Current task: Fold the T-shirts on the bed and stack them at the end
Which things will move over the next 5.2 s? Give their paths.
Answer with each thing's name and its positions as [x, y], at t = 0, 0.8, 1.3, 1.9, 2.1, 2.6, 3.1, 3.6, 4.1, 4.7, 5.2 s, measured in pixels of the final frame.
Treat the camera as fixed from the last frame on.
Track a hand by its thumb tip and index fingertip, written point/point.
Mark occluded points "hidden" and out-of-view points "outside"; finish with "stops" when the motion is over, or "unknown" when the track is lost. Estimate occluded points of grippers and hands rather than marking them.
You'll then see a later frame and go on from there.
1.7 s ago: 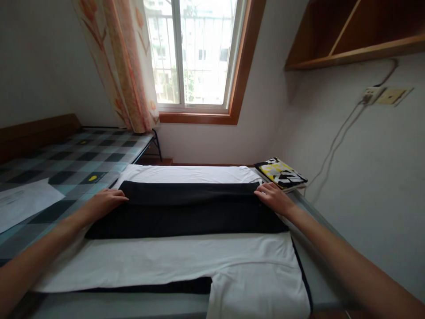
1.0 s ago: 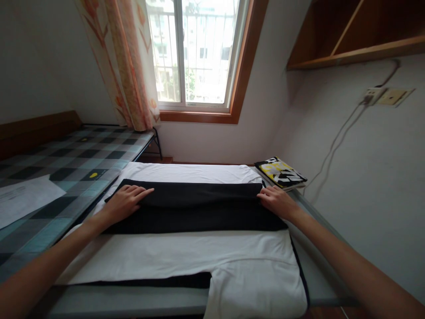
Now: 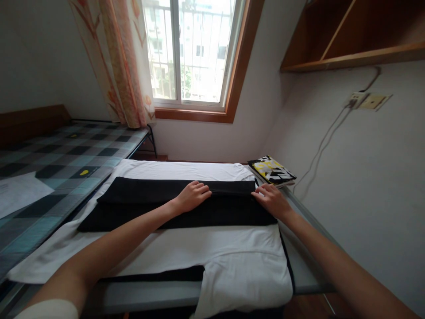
black T-shirt: [185, 211] [189, 203] [189, 203] [191, 186] [193, 183] stops
left hand: [208, 195]/[210, 196] [158, 182]/[160, 181] [138, 183]/[135, 183] [138, 168]/[137, 168] [145, 166]/[144, 165] [164, 177]/[165, 171] [166, 184]/[167, 178] [142, 182]/[147, 179] [133, 183]/[138, 180] [142, 185]/[146, 182] [141, 179]/[141, 180]
right hand: [256, 197]/[252, 196] [240, 182]/[239, 181] [246, 186]/[248, 184] [244, 168]/[245, 167] [241, 166]/[241, 164] [221, 175]/[223, 169] [237, 180]/[233, 174] [244, 177]/[240, 176] [245, 178]/[242, 178] [232, 177]/[228, 177] [240, 177]/[237, 175]

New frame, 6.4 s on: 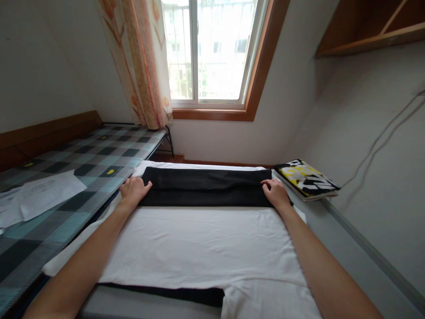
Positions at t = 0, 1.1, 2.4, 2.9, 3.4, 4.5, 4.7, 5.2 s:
black T-shirt: [209, 187] [208, 187] [209, 186] [209, 187] [207, 187] [220, 188] stops
left hand: [150, 182]/[141, 185] [148, 182]/[142, 173] [148, 181]/[140, 182] [144, 180]/[141, 180] [149, 176]/[150, 174] [187, 182]/[181, 181] [186, 182]/[181, 181] [191, 182]/[190, 185]
right hand: [265, 184]/[261, 184] [252, 186]/[249, 184] stops

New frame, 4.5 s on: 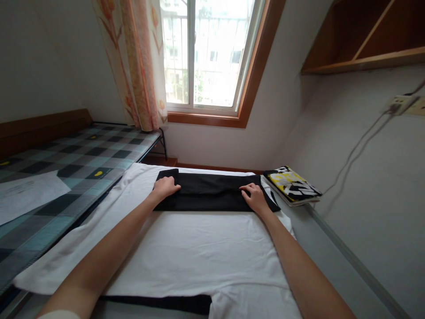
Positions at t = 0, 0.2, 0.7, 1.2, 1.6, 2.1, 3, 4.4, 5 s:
left hand: [179, 186]/[173, 185] [178, 186]/[173, 185] [183, 186]/[181, 189] [188, 185]/[186, 190] [190, 185]/[186, 176] unknown
right hand: [243, 191]/[239, 190] [243, 191]/[239, 189] [243, 191]/[239, 190] [243, 191]/[239, 190] [243, 191]/[239, 189] [243, 191]/[239, 190] [243, 191]/[239, 190] [221, 197]/[220, 184] [249, 187]/[253, 185]

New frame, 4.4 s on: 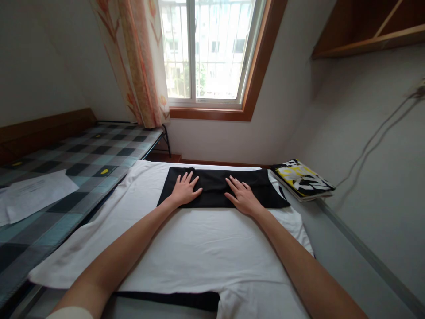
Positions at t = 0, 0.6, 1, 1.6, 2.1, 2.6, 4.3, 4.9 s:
right hand: [227, 193]/[225, 179] [256, 183]/[260, 180] [265, 182]/[272, 186] [262, 185]/[266, 186] [259, 185]/[264, 181] [257, 174]/[258, 175] unknown

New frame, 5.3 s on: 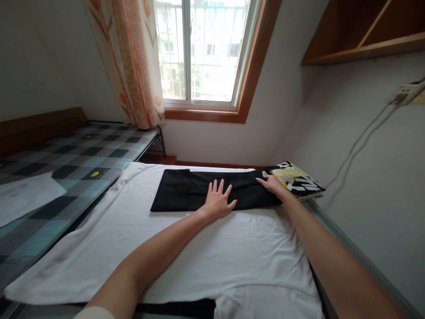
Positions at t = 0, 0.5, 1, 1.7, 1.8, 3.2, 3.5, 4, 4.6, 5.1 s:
black T-shirt: [206, 189] [206, 188] [201, 192] [196, 192] [196, 192] [195, 192] [196, 192] [200, 192] [199, 188] [200, 192]
right hand: [256, 179]/[259, 180] [240, 166]/[243, 166] [209, 173]/[209, 171] [209, 190]/[210, 180] [210, 189]/[210, 180] [197, 199]/[196, 191] [200, 197]/[200, 190] [207, 190]/[209, 179] [193, 203]/[192, 192] [213, 208]/[210, 181]

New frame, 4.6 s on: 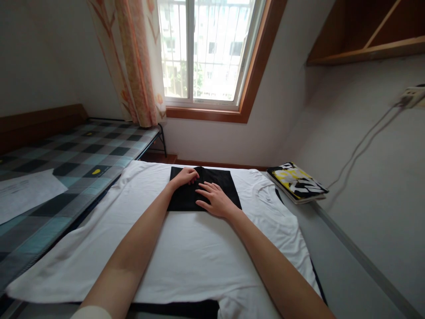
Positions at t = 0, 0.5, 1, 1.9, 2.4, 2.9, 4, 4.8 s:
left hand: [196, 174]/[198, 178] [203, 177]/[200, 167] [204, 178]/[199, 168] [204, 178]/[206, 172] [207, 171]/[204, 169] [210, 170]/[208, 169] [188, 196]/[189, 182] [192, 203]/[197, 187]
right hand: [196, 202]/[194, 192] [215, 208]/[212, 181] [235, 205]/[221, 190] [228, 198]/[220, 193] [229, 199]/[220, 194] [231, 197]/[224, 193] [209, 191]/[210, 180] [226, 176]/[227, 172]

